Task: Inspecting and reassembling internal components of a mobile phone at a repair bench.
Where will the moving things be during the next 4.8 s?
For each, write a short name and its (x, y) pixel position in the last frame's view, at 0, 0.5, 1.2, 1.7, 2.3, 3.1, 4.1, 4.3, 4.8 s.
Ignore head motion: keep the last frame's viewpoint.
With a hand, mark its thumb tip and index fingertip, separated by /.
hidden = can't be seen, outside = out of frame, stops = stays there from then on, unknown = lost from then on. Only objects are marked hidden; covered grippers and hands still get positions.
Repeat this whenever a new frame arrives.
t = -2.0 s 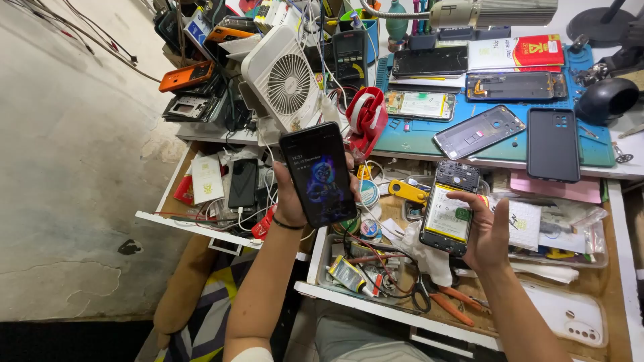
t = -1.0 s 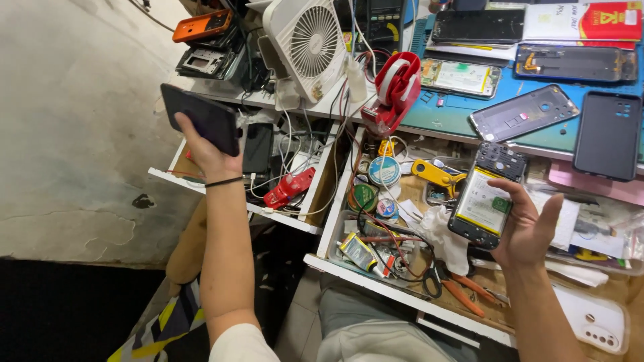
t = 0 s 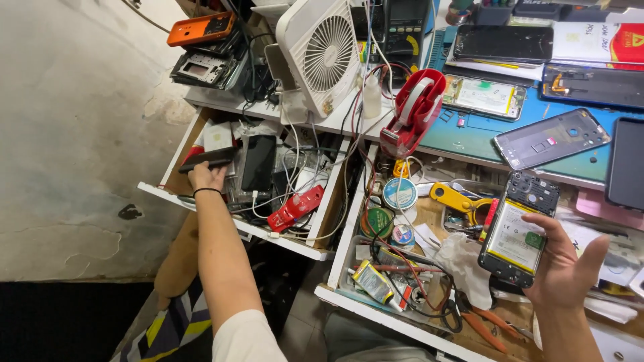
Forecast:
black smartphone with colourful lock screen: (208, 159) (216, 166) (229, 180) stops
opened phone with exposed yellow-edged battery: (518, 229) (518, 239) (562, 244) (541, 242) (549, 227) outside (619, 238) (599, 230) (569, 226)
small dark precision screwdriver: hidden hidden hidden hidden hidden hidden (489, 208) (479, 206) (558, 233)
left hand: (209, 165)/(200, 163) (243, 100)/(244, 100) (517, 217)/(524, 211) (495, 243)/(503, 218) (455, 199)/(469, 191) (472, 229)/(482, 225) (512, 229)/(519, 221) (507, 203)/(508, 200) (567, 233)/(582, 175)
right hand: (608, 243)/(528, 223) (609, 253)/(526, 231) outside/(643, 216) (615, 272)/(625, 214) (548, 243)/(549, 210) outside (627, 244)/outside (612, 236)/outside (583, 222)/(553, 212)

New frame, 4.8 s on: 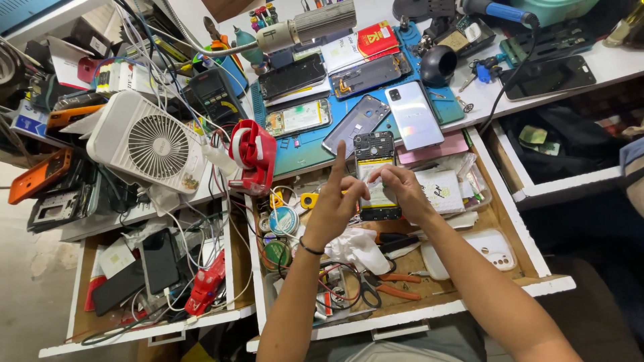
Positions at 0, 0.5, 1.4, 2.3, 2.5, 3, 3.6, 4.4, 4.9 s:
opened phone with exposed yellow-edged battery: (377, 177) (377, 176) (361, 192) (362, 193) (364, 192) (360, 201) (359, 201) (362, 197) (364, 194)
small dark precision screwdriver: (353, 189) (352, 187) (321, 189) (329, 177) (332, 171) (321, 173) (319, 172) (328, 167) (329, 165)
left hand: (359, 186)/(341, 144) (356, 195)/(350, 169) (332, 189)/(309, 182) (335, 188)/(338, 177) (342, 174)/(334, 166) (334, 171)/(318, 173) (337, 173)/(316, 159) (345, 174)/(328, 153) (342, 171)/(329, 141)
right hand: (381, 170)/(365, 173) (380, 169)/(380, 188) (363, 193)/(371, 147) (365, 194)/(375, 147) (366, 192)/(375, 145) (358, 202)/(359, 157) (361, 200)/(360, 155) (363, 197)/(363, 152) (366, 194)/(367, 150)

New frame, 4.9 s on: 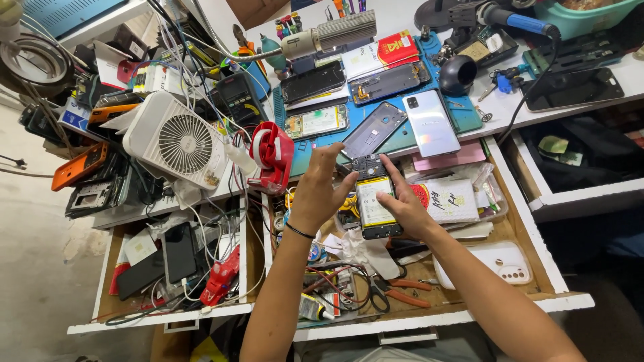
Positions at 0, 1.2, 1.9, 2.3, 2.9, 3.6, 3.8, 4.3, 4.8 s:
opened phone with exposed yellow-edged battery: (375, 197) (377, 195) (376, 197) (376, 199) (374, 201) (391, 185) (389, 187) (379, 196) (380, 195)
small dark precision screwdriver: (342, 167) (326, 171) (333, 168) (333, 168) (341, 157) (358, 140) (363, 140) (344, 146) (344, 146)
left hand: (355, 173)/(343, 144) (335, 173)/(325, 151) (340, 172)/(332, 150) (339, 171)/(335, 150) (349, 156)/(339, 153) (372, 145)/(356, 126) (366, 150)/(373, 123) (363, 141)/(343, 131) (363, 144)/(348, 124)
right hand: (377, 197)/(380, 154) (375, 186)/(377, 203) (370, 191)/(375, 206) (369, 194)/(373, 208) (369, 196)/(374, 210) (389, 175)/(389, 191) (386, 177)/(387, 194) (376, 188)/(378, 204) (378, 187)/(381, 203)

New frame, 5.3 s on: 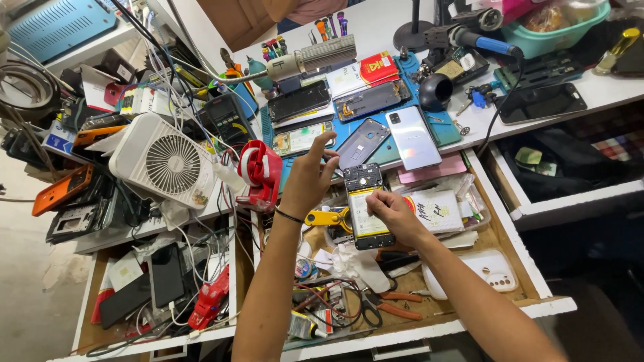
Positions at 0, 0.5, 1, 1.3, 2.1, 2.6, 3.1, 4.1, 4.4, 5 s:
opened phone with exposed yellow-edged battery: (368, 206) (372, 202) (376, 197) (383, 189) (374, 198) (371, 203) (367, 208) (371, 203) stops
small dark precision screwdriver: (332, 166) (345, 186) (350, 179) (339, 172) (336, 171) (344, 169) (336, 171) (337, 166) (338, 166) (333, 169)
left hand: (337, 161)/(336, 134) (350, 188)/(346, 160) (359, 179)/(353, 153) (347, 174)/(339, 151) (343, 174)/(338, 150) (346, 180)/(357, 161) (347, 169)/(339, 159) (354, 167)/(339, 146) (351, 171)/(345, 140) (340, 166)/(338, 138)
right hand: (365, 196)/(368, 213) (371, 188)/(366, 207) (375, 182)/(375, 204) (384, 179)/(384, 200) (374, 193)/(378, 210) (369, 198)/(373, 215) (365, 199)/(369, 218) (370, 194)/(373, 212) (370, 193)/(373, 212) (398, 172)/(391, 186)

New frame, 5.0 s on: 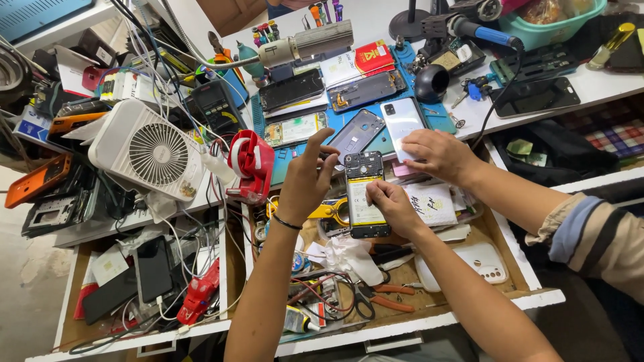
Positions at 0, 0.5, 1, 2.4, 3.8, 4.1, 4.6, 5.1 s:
opened phone with exposed yellow-edged battery: (367, 195) (366, 195) (369, 194) (298, 178) (315, 187) (337, 192) (359, 204) (347, 228)
small dark precision screwdriver: (328, 162) (341, 181) (350, 176) hidden hidden hidden (305, 200) (315, 196)
left hand: (335, 159)/(334, 130) (349, 181)/(346, 151) (357, 179)/(356, 149) (295, 195)/(300, 208) (311, 204)/(316, 211) (337, 196)/(337, 213) (306, 203)/(314, 193) (328, 188)/(318, 188)
right hand: (393, 166)/(386, 180) (528, 96)/(506, 98) (371, 176)/(370, 199) (331, 145)/(337, 144) outside (356, 200)/(365, 164) (366, 197)/(374, 164) (350, 216)/(358, 176)

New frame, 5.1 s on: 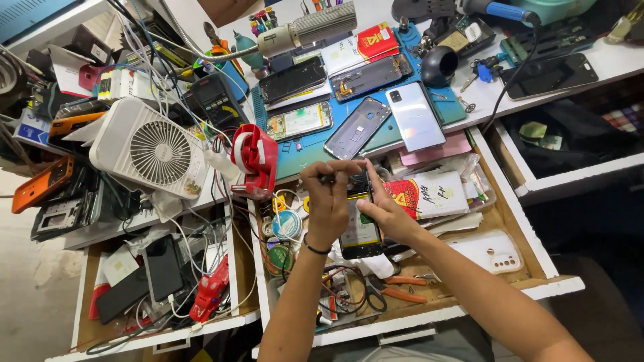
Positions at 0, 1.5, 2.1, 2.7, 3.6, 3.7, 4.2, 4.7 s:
opened phone with exposed yellow-edged battery: (359, 213) (361, 215) (369, 209) (368, 211) (366, 209) (367, 209) (368, 208) (368, 202)
small dark precision screwdriver: (328, 180) (347, 184) (368, 170) (375, 180) (368, 169) (370, 171) (365, 170) (334, 170)
left hand: (341, 171)/(332, 172) (357, 181)/(355, 177) (375, 172)/(365, 165) (375, 183)/(383, 172) (382, 168)/(365, 160) (389, 179)/(373, 162) (370, 175)/(373, 158) (348, 173)/(340, 157)
right hand: (363, 201)/(369, 159) (366, 201)/(371, 159) (370, 199)/(377, 160) (371, 199)/(373, 160) (370, 196)/(373, 160) (370, 195)/(375, 162) (371, 195)/(375, 157) (380, 178)/(359, 179)

